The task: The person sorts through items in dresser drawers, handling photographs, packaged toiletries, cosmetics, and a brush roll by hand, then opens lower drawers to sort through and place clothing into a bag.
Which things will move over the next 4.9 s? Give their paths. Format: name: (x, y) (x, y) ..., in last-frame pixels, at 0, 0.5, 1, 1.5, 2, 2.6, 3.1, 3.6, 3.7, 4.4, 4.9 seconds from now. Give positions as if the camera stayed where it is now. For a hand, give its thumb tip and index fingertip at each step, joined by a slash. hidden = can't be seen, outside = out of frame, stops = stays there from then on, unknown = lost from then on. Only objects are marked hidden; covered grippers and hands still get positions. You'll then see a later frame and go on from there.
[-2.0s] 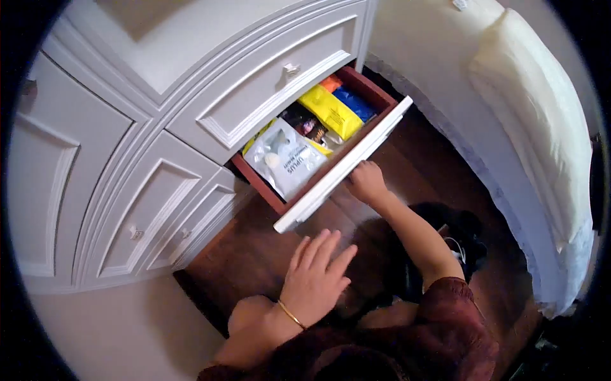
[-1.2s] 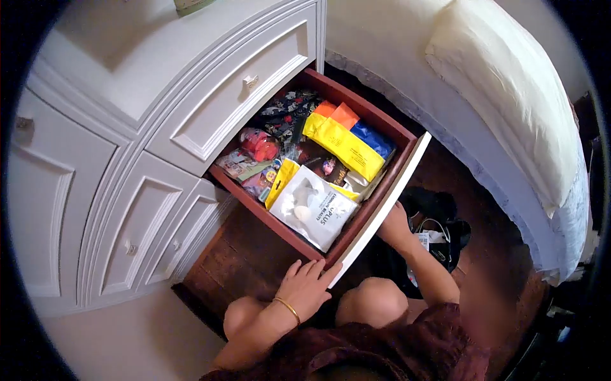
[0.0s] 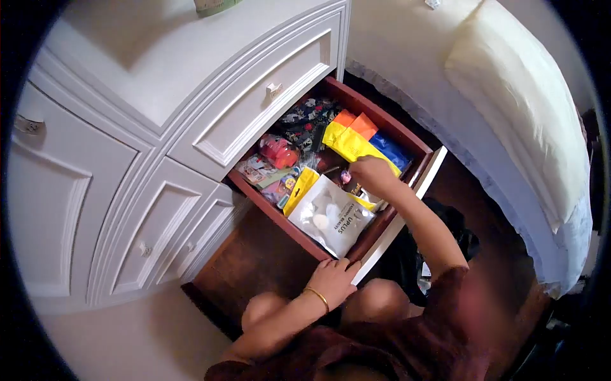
pink cartoon keychain: (346, 176) (335, 185) (314, 202) (289, 235) (296, 234) (288, 241) (308, 241) (348, 165) (347, 167) (337, 179) (337, 179)
dark brown toothbrush packet: (356, 188) (356, 188) (356, 188) (356, 188) (356, 188) (356, 188) (356, 188) (356, 188) (356, 188) (339, 154) (331, 147)
left hand: (352, 285)/(359, 262) (343, 286)/(355, 266) (285, 220)/(296, 209) (261, 221)/(265, 210) (254, 224)/(263, 223) (248, 222)/(265, 211) (290, 240)/(285, 211) (352, 284)/(362, 266) (351, 282)/(362, 264) (344, 280)/(354, 261) (342, 280)/(351, 260)
right hand: (354, 175)/(356, 174) (343, 178)/(343, 172) (323, 203)/(311, 184) (303, 239)/(292, 217) (314, 237)/(304, 208) (314, 240)/(292, 220) (305, 232)/(297, 232) (342, 165)/(343, 157) (346, 170)/(346, 159) (351, 163)/(356, 162) (339, 145)/(338, 148)

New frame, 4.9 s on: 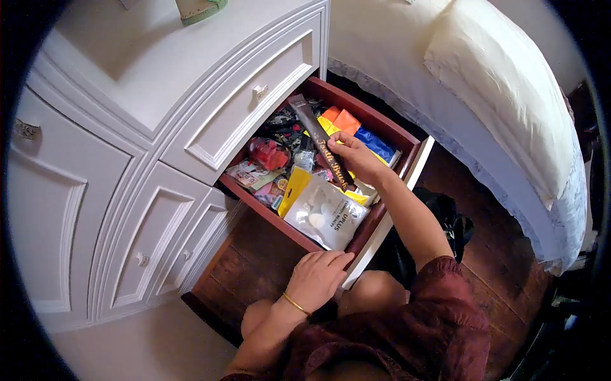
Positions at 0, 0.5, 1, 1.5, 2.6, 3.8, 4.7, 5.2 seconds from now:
dark brown toothbrush packet: (323, 143) (349, 162) (368, 175) stops
green cartoon coffee pouch: (251, 176) (251, 176) (251, 176) (251, 176) (290, 157) (274, 219) (268, 215) (273, 210)
left hand: (344, 273)/(351, 253) (344, 276)/(352, 256) (342, 277)/(351, 257) (340, 282)/(348, 262) (331, 275)/(334, 255) (267, 236)/(256, 215) (259, 239)/(253, 220) (238, 231)/(253, 213)
right hand: (329, 141)/(329, 145) (358, 186)/(359, 183) (294, 168)/(303, 157) (316, 153)/(312, 142) (317, 152)/(315, 145) (297, 231)/(290, 211) (292, 232)/(285, 211) (307, 204)/(293, 204)

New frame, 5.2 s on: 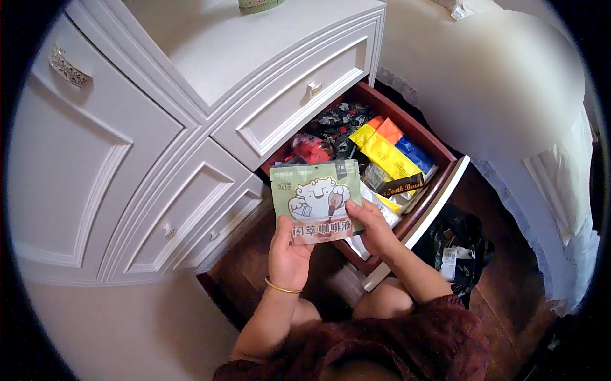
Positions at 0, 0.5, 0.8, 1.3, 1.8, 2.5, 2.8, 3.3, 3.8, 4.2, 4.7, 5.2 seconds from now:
green cartoon coffee pouch: (316, 202) (316, 203) (322, 203) (370, 192) (450, 195) (465, 251) (463, 243) (452, 231) stops
clear jar with red contents: (311, 149) (311, 149) (311, 149) (311, 149) (311, 149) (311, 149) (311, 149) (311, 149) (311, 149) (311, 149) (334, 123) (365, 124)
purple blister pack with round pink label: (301, 175) (301, 175) (301, 175) (301, 175) (301, 175) (301, 175) (301, 175) (301, 175) (301, 175) (298, 172) (335, 152) (337, 151)
left hand: (279, 217)/(296, 202) (258, 220)/(293, 201) (268, 218)/(296, 202) (365, 210)/(358, 194) (414, 217)/(415, 198) (467, 215)/(481, 208) (464, 227)/(478, 217) (326, 192)/(326, 198) (292, 204)/(294, 206) (327, 216)/(324, 214) (335, 228)/(334, 226) (299, 179)/(299, 172)
right hand: (350, 201)/(335, 199) (348, 205)/(335, 200) (353, 207)/(340, 201) (405, 200)/(393, 191) (470, 218)/(469, 204) (471, 260)/(482, 255) (455, 248)/(470, 237) (370, 194)/(366, 186) (324, 164)/(327, 145) (305, 180)/(319, 169) (347, 166)/(356, 150) (357, 164)/(369, 152)

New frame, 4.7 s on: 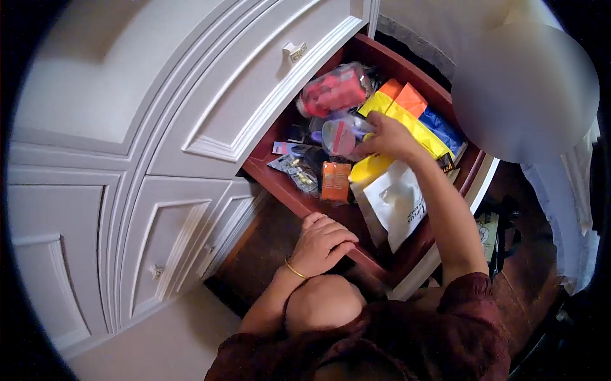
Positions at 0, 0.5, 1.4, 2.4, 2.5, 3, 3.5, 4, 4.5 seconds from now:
clear jar with red contents: (334, 91) (376, 88) stops
white UPLUS pouch: (396, 202) (396, 202) (400, 204) (383, 221) stops
wide yellow packet with hang hole: (370, 169) (370, 169) (386, 160) (379, 171) (379, 171) (379, 171) (379, 171) (382, 169) (384, 169)
small blue and white square packet: hidden hidden hidden (355, 182) (401, 173) (499, 256) hidden hidden hidden
large blue hair clip: hidden hidden hidden hidden hidden hidden hidden (309, 171) (313, 158)
left hand: (352, 244)/(352, 241) (297, 179)/(296, 168) (300, 181)/(295, 180) (351, 183)/(350, 168) (357, 162)/(353, 152) (318, 172)/(300, 159) (338, 196)/(332, 179) (297, 162)/(299, 156) (303, 158)/(299, 147)
right hand: (360, 153)/(368, 127) (372, 147)/(385, 128) (346, 208)/(345, 201) (366, 187)/(364, 170) (410, 182)/(409, 176) (504, 259)/(507, 252) (427, 234)/(417, 218) (391, 211)/(389, 202) (397, 213)/(396, 204)

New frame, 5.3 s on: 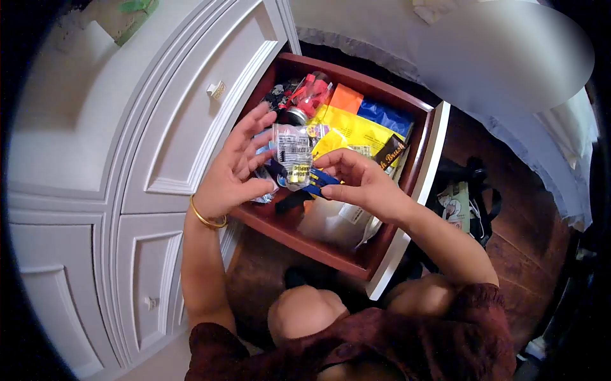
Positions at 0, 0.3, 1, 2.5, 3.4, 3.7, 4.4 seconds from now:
wide yellow packet with hang hole: (334, 150) (334, 150) (334, 150) (334, 150) (361, 128) (377, 127) (380, 139)
large blue hair clip: (315, 181) (333, 178) (355, 155) hidden hidden hidden hidden
small clear bag of metal bits: (293, 155) (312, 154) (254, 163) (251, 191) hidden hidden hidden
small round white tin with blue lid: (285, 177) (285, 177) (285, 177) (285, 177) (287, 177) (290, 178) (304, 180)
left hand: (275, 181)/(268, 113) (301, 171)/(301, 153) (248, 158)/(255, 150) (298, 212)/(288, 198) (271, 182)/(277, 177) (284, 188)/(288, 180) (298, 193)/(296, 161)
right hand: (324, 194)/(315, 167) (339, 189)/(332, 164) (369, 177)/(362, 152) (430, 200)/(412, 178) (362, 169)/(346, 164) (366, 152)/(353, 148) (318, 175)/(313, 183)

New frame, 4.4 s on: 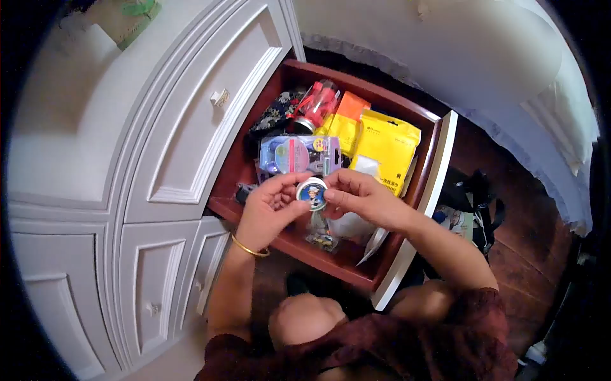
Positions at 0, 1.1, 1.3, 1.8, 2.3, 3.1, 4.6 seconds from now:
small round white tin with blue lid: (312, 193) (337, 209) (335, 210) (338, 210) (343, 216) (339, 225) (339, 225)
left hand: (307, 207)/(305, 174) (344, 227)/(338, 192) (346, 231)/(332, 193) (345, 231)/(330, 194) (356, 240)/(336, 192) (354, 239)/(333, 209) (354, 239)/(333, 213)
right hand: (328, 190)/(322, 197) (345, 222)/(338, 199) (343, 225)/(337, 202) (342, 219)/(336, 200) (358, 205)/(330, 210) (346, 203)/(325, 221) (346, 206)/(332, 229)

